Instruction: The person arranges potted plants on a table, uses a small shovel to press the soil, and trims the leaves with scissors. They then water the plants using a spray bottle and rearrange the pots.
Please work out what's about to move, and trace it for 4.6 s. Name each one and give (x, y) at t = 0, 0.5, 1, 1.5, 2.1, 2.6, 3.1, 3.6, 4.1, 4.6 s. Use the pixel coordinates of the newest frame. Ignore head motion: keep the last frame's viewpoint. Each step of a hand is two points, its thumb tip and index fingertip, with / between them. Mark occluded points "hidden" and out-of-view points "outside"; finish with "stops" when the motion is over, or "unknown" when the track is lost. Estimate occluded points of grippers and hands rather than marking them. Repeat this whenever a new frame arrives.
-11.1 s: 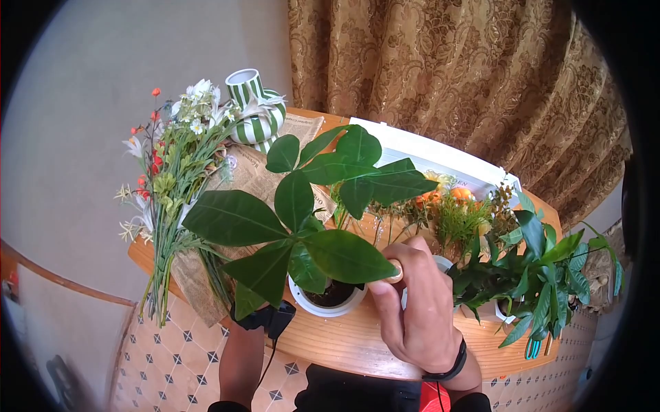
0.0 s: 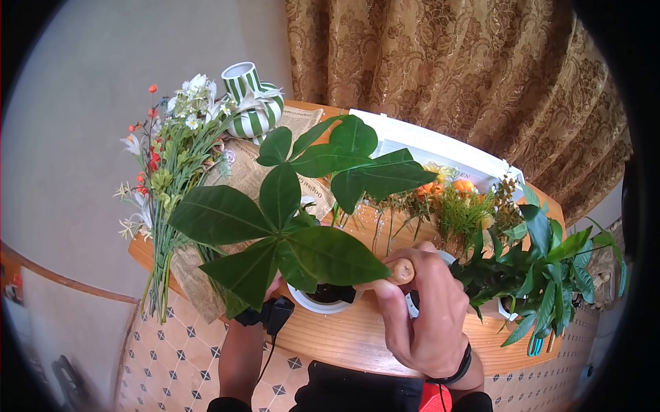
small wooden-handled shovel: (377, 280) (383, 282) (370, 285) (369, 281) (374, 282) (370, 281) stops
right hand: (370, 286)/(390, 261) (372, 288)/(396, 260) (356, 283)/(381, 255) (367, 279)/(387, 249) (372, 286)/(381, 255) (365, 284)/(376, 250) (362, 289)/(369, 250) (363, 293)/(367, 255) (359, 297)/(359, 259) (361, 295)/(367, 258)

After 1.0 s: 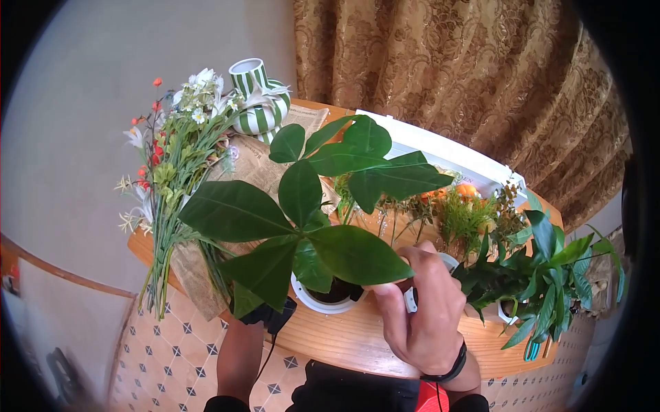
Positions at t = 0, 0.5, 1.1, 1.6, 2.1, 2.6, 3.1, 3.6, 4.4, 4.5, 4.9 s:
right hand: (365, 284)/(391, 256) (376, 279)/(398, 249) (381, 286)/(391, 255) (374, 285)/(386, 250) (371, 289)/(380, 250) (371, 293)/(377, 255) (367, 297)/(370, 260) (370, 295)/(378, 258) (382, 291)/(392, 262) (384, 288)/(396, 259) (387, 281)/(400, 255)

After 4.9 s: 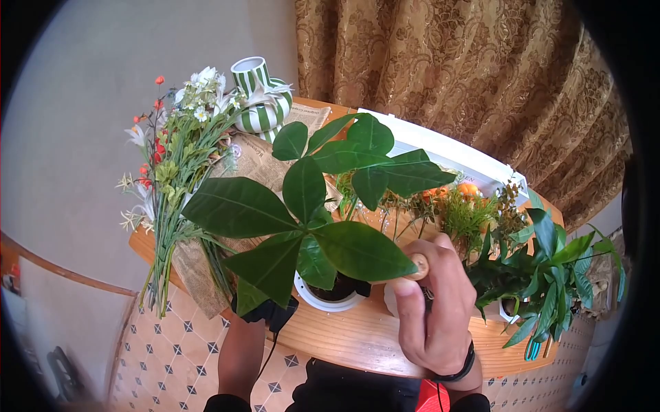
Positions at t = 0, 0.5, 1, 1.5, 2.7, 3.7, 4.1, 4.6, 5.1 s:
left hand: (324, 234)/(346, 230) (321, 235)/(346, 232) (321, 233)/(345, 230) (315, 233)/(345, 229) (315, 234)/(343, 230) (310, 233)/(345, 231) (316, 233)/(346, 230) (310, 233)/(344, 230) (310, 235)/(345, 229)

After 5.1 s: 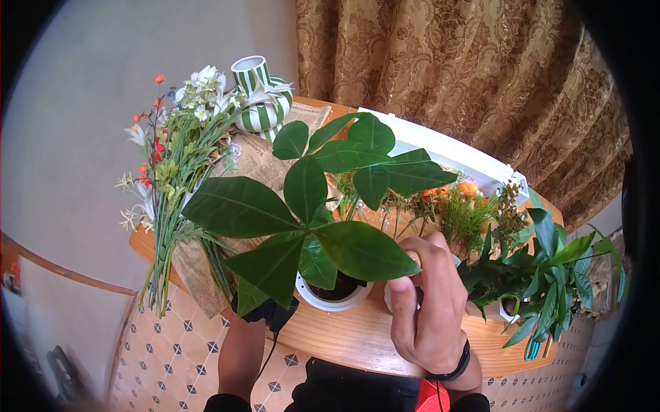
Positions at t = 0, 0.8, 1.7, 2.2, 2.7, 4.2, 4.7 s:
small wooden-handled shovel: (396, 270) (399, 277) (402, 271) (399, 275) (403, 270) (385, 264) (382, 275)
right hand: (391, 278)/(400, 251) (388, 282)/(400, 251) (387, 276)/(398, 247) (387, 276)/(398, 246) (387, 275)/(398, 245) (377, 277)/(386, 239) (373, 281)/(380, 245)

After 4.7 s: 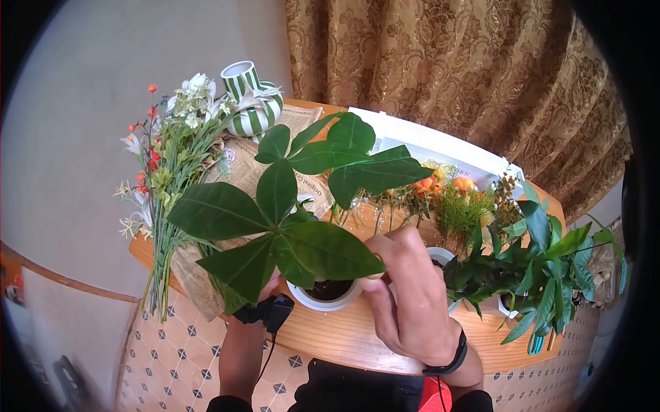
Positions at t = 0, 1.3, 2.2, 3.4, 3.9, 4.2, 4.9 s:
right hand: (360, 280)/(363, 244) (361, 286)/(366, 248) (360, 287)/(364, 249) (377, 279)/(376, 250) (372, 285)/(372, 254) (361, 294)/(367, 253) (364, 292)/(372, 251)

